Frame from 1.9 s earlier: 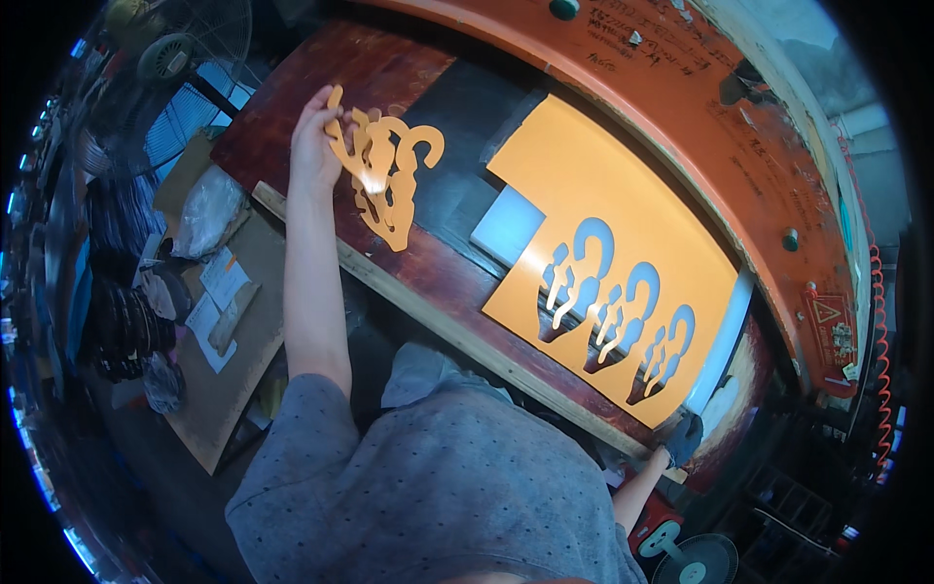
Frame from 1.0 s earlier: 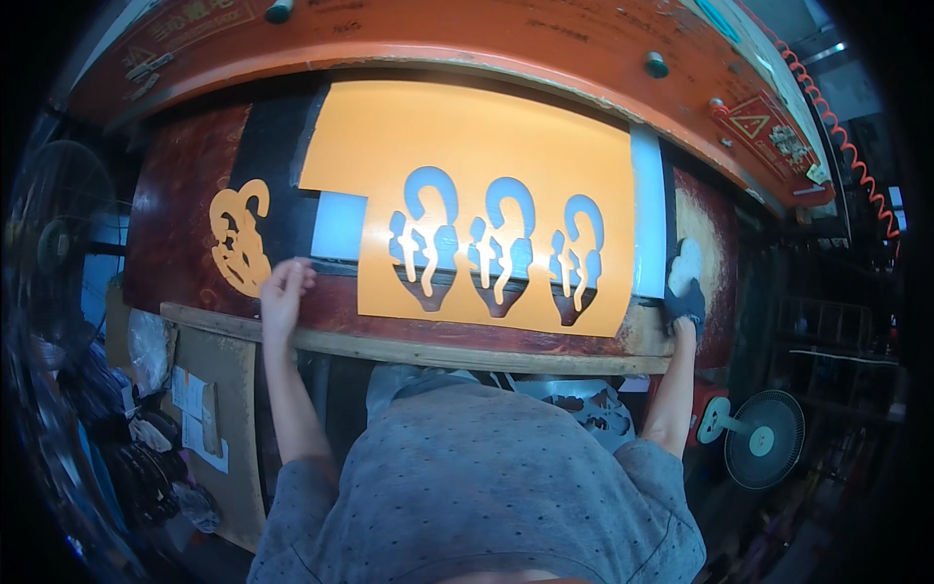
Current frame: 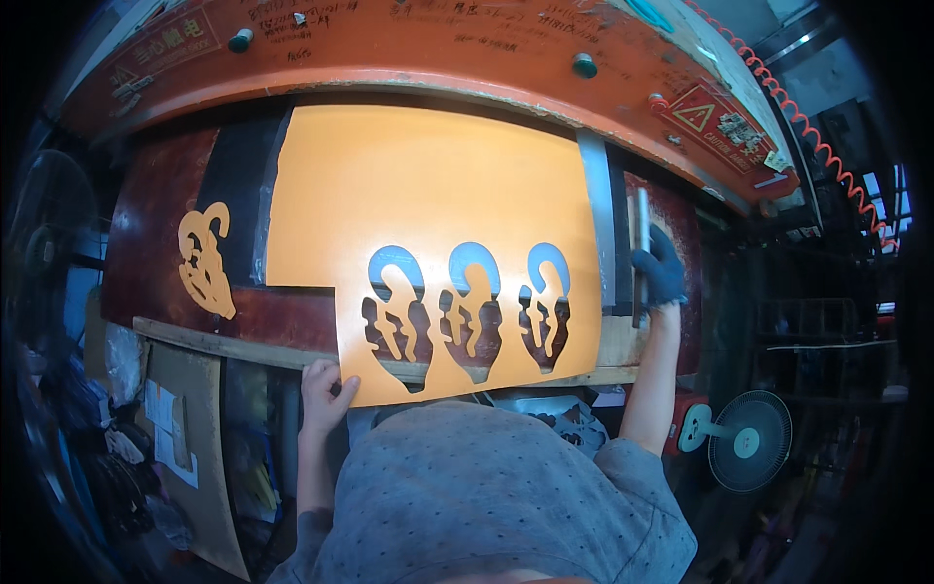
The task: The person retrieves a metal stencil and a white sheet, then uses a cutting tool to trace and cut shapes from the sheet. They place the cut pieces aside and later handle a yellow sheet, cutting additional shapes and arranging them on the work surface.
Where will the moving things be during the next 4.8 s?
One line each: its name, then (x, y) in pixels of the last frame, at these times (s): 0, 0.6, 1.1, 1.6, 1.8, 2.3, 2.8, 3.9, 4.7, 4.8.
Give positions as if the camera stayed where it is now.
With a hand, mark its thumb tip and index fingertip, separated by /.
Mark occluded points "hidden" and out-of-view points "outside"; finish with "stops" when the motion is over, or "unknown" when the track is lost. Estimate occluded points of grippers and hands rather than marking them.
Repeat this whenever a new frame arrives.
large orange sheet with cutouts: (450, 241) (435, 238) (434, 228) (438, 188) (438, 197) (435, 190) (426, 236) (426, 272) (423, 258) (426, 249)
metal cutting die: (641, 255) (549, 183) (527, 178) (527, 178) (527, 178) (527, 178) (527, 178) (643, 309) (643, 319) (643, 319)
dark red sliding press table: (401, 277) (401, 277) (387, 265) (397, 210) (403, 211) (399, 199) (389, 238) (404, 310) stops
left hand: (357, 381)/(349, 378) (363, 363)/(350, 358) (355, 338)/(346, 337) (347, 267)/(335, 267) (346, 260)/(332, 257) (339, 256)/(333, 254) (325, 314)/(325, 314) (319, 381)/(314, 376) (524, 281)/(541, 254) (530, 269)/(534, 255)
right hand: (633, 254)/(643, 227) (570, 170)/(582, 163) (595, 164)/(587, 169) (513, 193)/(518, 172) (491, 295)/(508, 259) (488, 290)/(515, 252) (495, 343)/(510, 333) (623, 294)/(656, 290) (580, 300)/(596, 292) (580, 299)/(597, 292)

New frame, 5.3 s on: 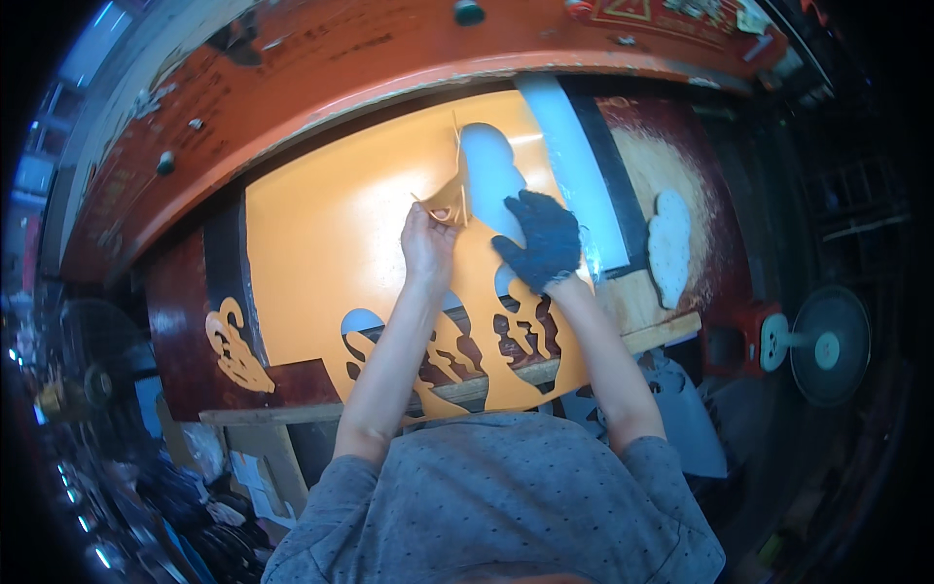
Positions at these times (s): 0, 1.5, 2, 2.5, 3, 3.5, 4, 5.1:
large orange sheet with cutouts: (401, 255) (398, 262) (427, 263) (423, 260) (422, 250) (428, 251) (429, 262) (440, 237)
orange hook-shaped cutout: (448, 190) (452, 188) (416, 201) (212, 333) (208, 314) (226, 336) (225, 336) (221, 328)
left hand: (414, 203)/(431, 199) (404, 209)/(433, 196) (326, 221)/(341, 219) (199, 308)/(205, 300) (162, 291)/(167, 287) (188, 334)/(183, 324) (259, 371)/(250, 363) (351, 388)/(339, 371)
right hand: (509, 234)/(518, 200) (508, 207)/(510, 209) (548, 222)/(551, 241) (589, 206)/(590, 219) (537, 281)/(546, 267) (514, 271)/(535, 253) (493, 288)/(517, 265) (336, 319)/(342, 310)

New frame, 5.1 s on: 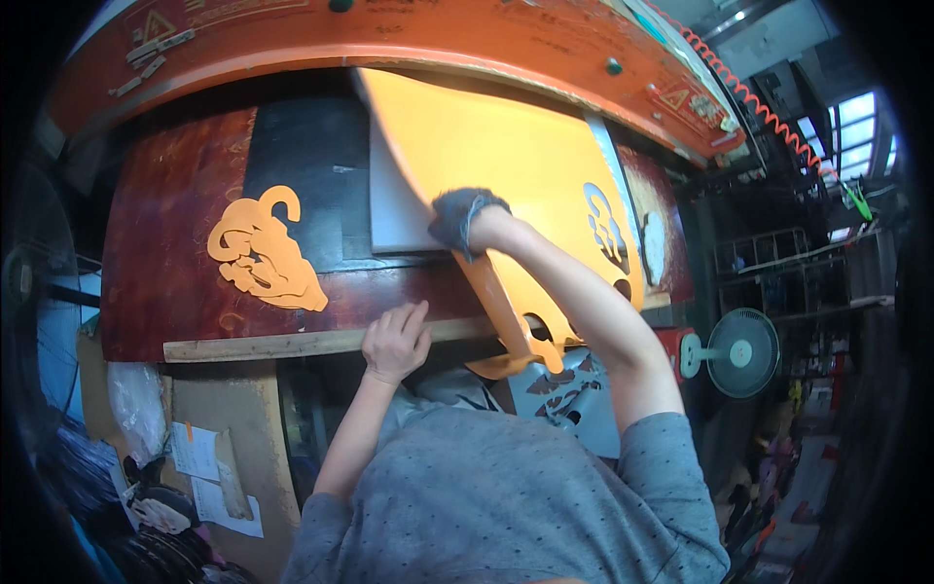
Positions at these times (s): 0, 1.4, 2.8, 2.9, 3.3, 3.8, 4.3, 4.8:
large orange sheet with cutouts: (522, 204) (568, 303) (486, 217) (486, 217) (481, 219) (481, 213) (492, 208) (492, 218)
metal cutting die: (654, 247) hidden (651, 241) (650, 241) (648, 240) (622, 187) (488, 135) (485, 142)
dark red sliding press table: (423, 270) (423, 270) (423, 270) (423, 270) (423, 270) (423, 270) (423, 270) (409, 248)
left hand: (424, 327)/(424, 305) (530, 396)/(527, 314) (339, 175)/(319, 155) (326, 225)/(306, 209) (364, 284)/(344, 276) (401, 296)/(383, 278) (411, 288)/(395, 271) (388, 262)/(372, 249)
right hand: (456, 242)/(457, 237) (676, 339)/(665, 336) (640, 194)/(649, 195) (646, 215)/(659, 221) (627, 232)/(647, 226) (615, 189)/(618, 170) (470, 142)/(504, 121) (595, 111)/(586, 124)

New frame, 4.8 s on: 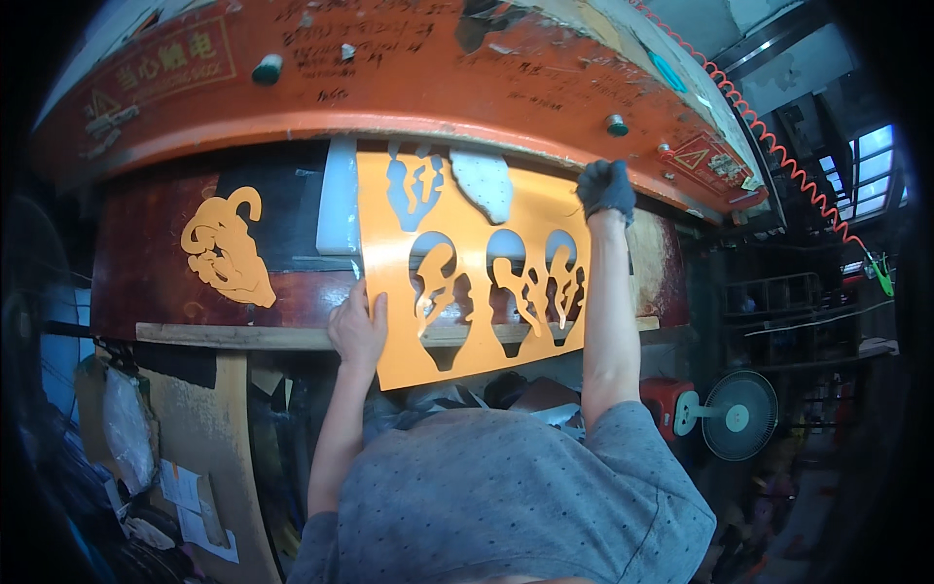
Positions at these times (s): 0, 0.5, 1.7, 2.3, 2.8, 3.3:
large orange sheet with cutouts: (489, 245) (481, 256) (486, 278) (496, 317) (505, 330) (509, 328)
metal cutting die: (483, 181) (483, 181) (483, 181) (497, 232) (585, 263) (565, 244)
dark red sliding press table: (401, 270) (438, 251) (439, 277) (420, 329) (429, 367) (429, 367)
left hand: (381, 298)/(366, 283) (382, 244)/(369, 244) (390, 308)/(378, 320) (408, 369)/(390, 369) (409, 411)/(394, 410) (413, 419)/(399, 415)
right hand: (611, 155)/(600, 168) (541, 250)/(548, 247) (549, 298)/(559, 299) (472, 264)/(505, 226) (588, 247)/(572, 240) (545, 271)/(572, 243)

